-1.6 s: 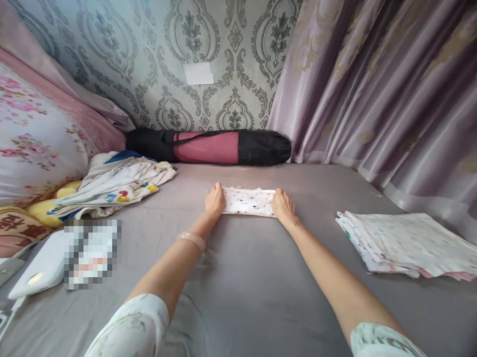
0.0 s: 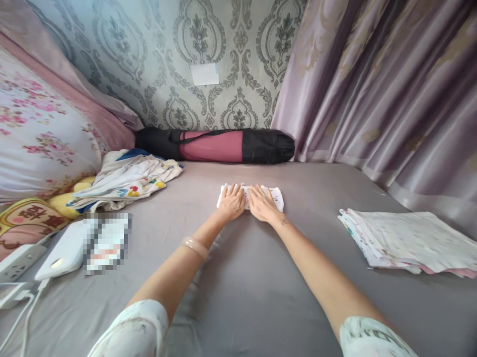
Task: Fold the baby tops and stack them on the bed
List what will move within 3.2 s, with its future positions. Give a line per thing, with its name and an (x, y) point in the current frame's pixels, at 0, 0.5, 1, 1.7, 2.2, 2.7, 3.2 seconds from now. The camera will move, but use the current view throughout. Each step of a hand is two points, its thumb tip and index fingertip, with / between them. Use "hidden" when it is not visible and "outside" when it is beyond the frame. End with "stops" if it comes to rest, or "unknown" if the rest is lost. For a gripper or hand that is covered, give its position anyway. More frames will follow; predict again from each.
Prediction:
left hand: (244, 198)/(245, 190) (244, 198)/(244, 190) (245, 198)/(243, 189) (244, 198)/(239, 188) (237, 198)/(231, 188) (229, 194)/(230, 188) (232, 196)/(235, 192)
right hand: (250, 199)/(247, 189) (248, 199)/(244, 190) (250, 198)/(247, 190) (253, 198)/(253, 189) (265, 199)/(268, 190) (264, 198)/(266, 188) (256, 197)/(258, 188)

